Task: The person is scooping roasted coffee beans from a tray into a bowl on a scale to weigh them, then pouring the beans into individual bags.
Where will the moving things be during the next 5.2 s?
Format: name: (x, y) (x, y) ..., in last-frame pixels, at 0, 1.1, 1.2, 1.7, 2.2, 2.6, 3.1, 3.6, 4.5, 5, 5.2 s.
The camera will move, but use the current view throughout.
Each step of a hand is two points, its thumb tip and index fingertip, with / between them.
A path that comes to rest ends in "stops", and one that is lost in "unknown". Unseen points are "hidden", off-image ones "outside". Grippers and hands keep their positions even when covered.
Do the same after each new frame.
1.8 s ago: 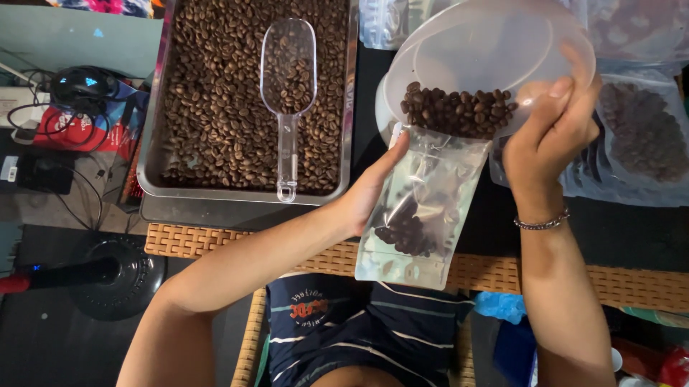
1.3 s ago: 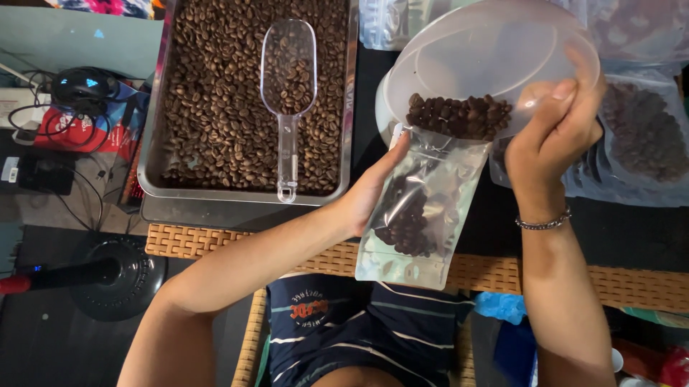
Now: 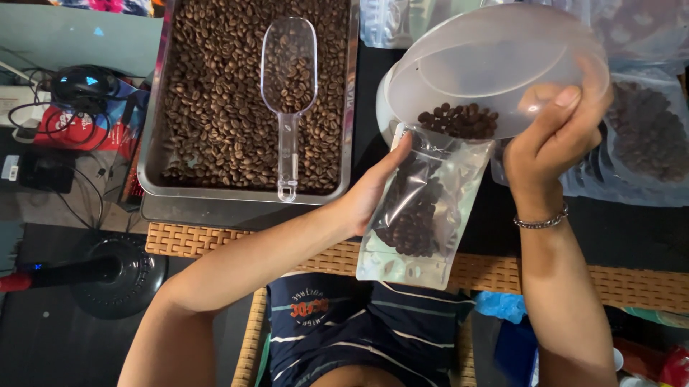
translucent plastic weighing bowl: (497, 70) (517, 119) (518, 107) (502, 41) (428, 74) stops
clear zip pouch of coffee beans: (420, 210) (417, 209) (419, 208) (411, 203) (403, 212) (411, 209) (418, 212) (361, 149) (377, 201) (412, 191) (406, 191)
left hand: (405, 138)/(448, 152) (410, 133)/(441, 155) (404, 131)/(435, 153) (394, 134)/(431, 157) (388, 134)/(424, 155) (386, 133)/(425, 145) (378, 128)/(420, 153) (290, 79)/(345, 80) (379, 134)/(428, 134) (416, 166)/(409, 153) (421, 158)/(410, 155)
right hand: (575, 94)/(586, 51) (569, 126)/(630, 131) (568, 124)/(630, 134) (547, 65)/(556, 36) (475, 69)/(462, 82) (532, 196)/(532, 172) (434, 259)/(433, 219) (418, 248)/(427, 236) (444, 120)/(432, 119) (460, 143)/(498, 122) (453, 141)/(465, 134)

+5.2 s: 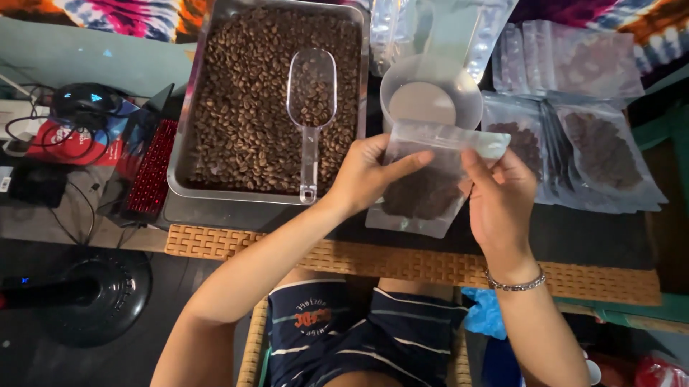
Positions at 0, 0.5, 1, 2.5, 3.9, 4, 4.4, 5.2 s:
clear zip pouch of coffee beans: (431, 180) (425, 179) (424, 177) (532, 151) (539, 143) stops
left hand: (434, 160)/(423, 159) (415, 146)/(411, 165) (416, 150)/(404, 163) (518, 183)/(530, 142) (418, 266)/(418, 232) (422, 267)/(419, 228) (418, 260)/(414, 229) (540, 214)/(519, 180)
right hand: (460, 146)/(469, 141) (455, 142)/(461, 157) (433, 143)/(449, 163) (546, 119)/(552, 101) (558, 185)/(577, 165) (618, 170)/(650, 150) (615, 185)/(618, 171) (672, 136)/(659, 148)

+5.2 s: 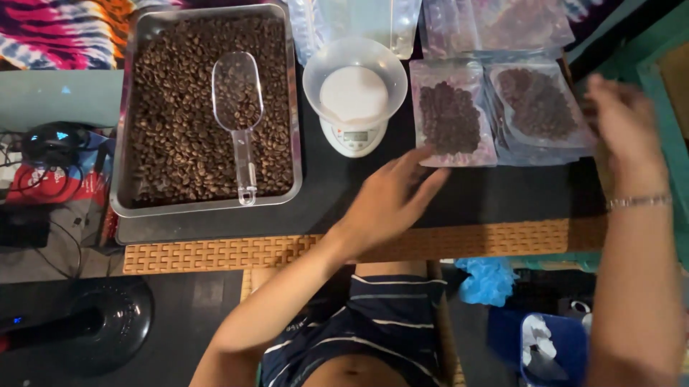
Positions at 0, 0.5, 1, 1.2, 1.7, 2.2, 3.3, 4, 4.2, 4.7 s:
stack of filled coffee pouches: (537, 108) (539, 103) (545, 119) (562, 126) (567, 150) stops
left hand: (443, 177)/(434, 148) (510, 114)/(496, 121) (522, 129)/(504, 142) (546, 120)/(499, 97) (548, 126)/(537, 84) (562, 121)/(555, 107) (576, 111)/(554, 132) (563, 95)/(572, 97) (574, 111)/(570, 115) (578, 102)/(561, 109)
right hand: (593, 78)/(586, 92) (556, 70)/(553, 94) (575, 98)/(566, 103) (603, 106)/(599, 109) (613, 166)/(612, 168) (628, 140)/(632, 135) (599, 105)/(601, 103) (627, 100)/(604, 119) (598, 102)/(604, 103) (595, 105)/(600, 105)

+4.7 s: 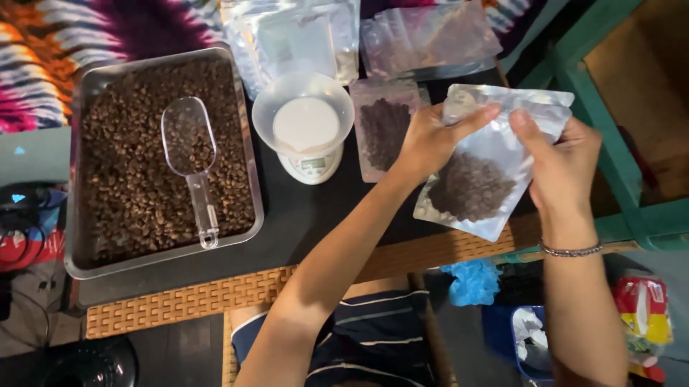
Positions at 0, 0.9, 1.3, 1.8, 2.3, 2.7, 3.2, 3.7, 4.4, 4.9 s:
clear zip pouch of coffee beans: (384, 129) (384, 129) (384, 129) (387, 132) (401, 132) (395, 141) (395, 143) (394, 143) (495, 123) (481, 141)
stack of filled coffee pouches: (488, 161) (499, 124) (484, 126) (483, 126) (477, 129) stops
clear zip pouch of coffee beans: hidden hidden hidden hidden hidden hidden hidden hidden (403, 132) (402, 154)
left hand: (497, 114)/(488, 120) (458, 96)/(447, 79) (405, 161)/(384, 128) (383, 140)/(370, 120) (383, 156)/(397, 143) (403, 107)/(391, 129) (416, 116)/(418, 110) (409, 113)/(414, 106) (398, 141)/(391, 107) (399, 181)/(397, 143)
right hand: (515, 114)/(521, 112) (498, 95)/(513, 88) (473, 94)/(492, 101) (470, 89)/(489, 78) (444, 87)/(455, 64) (457, 105)/(474, 120) (435, 112)/(440, 99) (431, 109)/(436, 101) (586, 87)/(575, 72) (561, 107)/(540, 105)

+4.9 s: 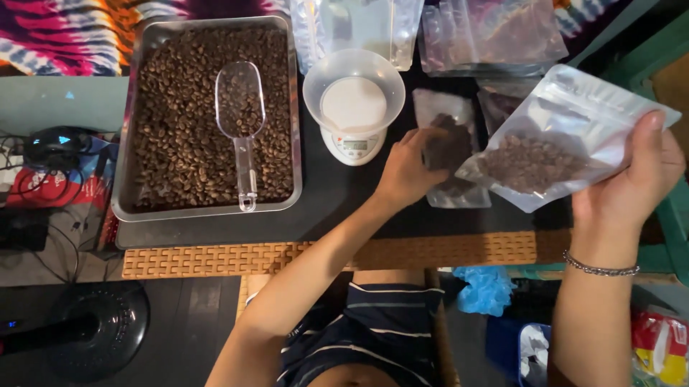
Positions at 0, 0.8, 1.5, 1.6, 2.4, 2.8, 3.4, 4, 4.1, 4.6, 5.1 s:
clear zip pouch of coffee beans: (565, 140) (441, 136) (416, 146) (411, 144) (407, 152) (406, 159) (459, 152) (455, 128) (457, 129) (461, 125) (455, 124)
stack of filled coffee pouches: (503, 105) (503, 105) (503, 105) (503, 105) (503, 105) (503, 105) (503, 105) (535, 132) stops
left hand: (443, 176)/(448, 137) (422, 111)/(414, 108) (413, 115)/(406, 113) (412, 111)/(406, 107) (427, 127)/(415, 118) (421, 125)/(411, 122) (444, 158)/(429, 155) (469, 153)/(418, 110) (477, 170)/(416, 116) (478, 173)/(429, 107) (463, 182)/(431, 116)
right hand: (648, 119)/(619, 115) (492, 95)/(483, 116) (461, 113)/(497, 88) (455, 115)/(482, 95) (426, 124)/(439, 138) (440, 118)/(451, 152) (612, 98)/(588, 71) (554, 156)/(621, 149) (558, 160)/(613, 147) (581, 119)/(602, 115) (516, 169)/(592, 136)

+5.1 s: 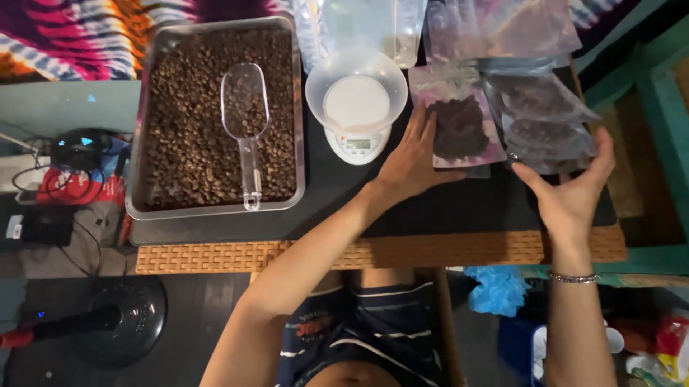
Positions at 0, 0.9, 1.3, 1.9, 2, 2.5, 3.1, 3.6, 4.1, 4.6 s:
clear zip pouch of coffee beans: (456, 118) (421, 123) stops
empty silver zip pouch: (364, 24) (364, 24) (364, 24) (368, 21) (370, 21) (375, 4) (374, 139) (371, 192) (339, 220) (340, 216)
left hand: (465, 177)/(432, 110) (347, 221)/(355, 208) (313, 223)/(295, 226) (287, 200)/(280, 218) (287, 199)/(279, 220) (286, 113)/(272, 106) (299, 118)/(310, 108) (331, 163)/(340, 152) (352, 172)/(338, 172) (357, 179)/(362, 170)
right hand: (519, 164)/(599, 129) (573, 169)/(607, 143) (558, 157)/(578, 144) (397, 33)/(418, 24) (400, 34)/(419, 28) (425, 7)/(426, 3) (425, 179)/(431, 171) (387, 252)/(398, 236) (379, 166)/(376, 155) (387, 188)/(391, 176)

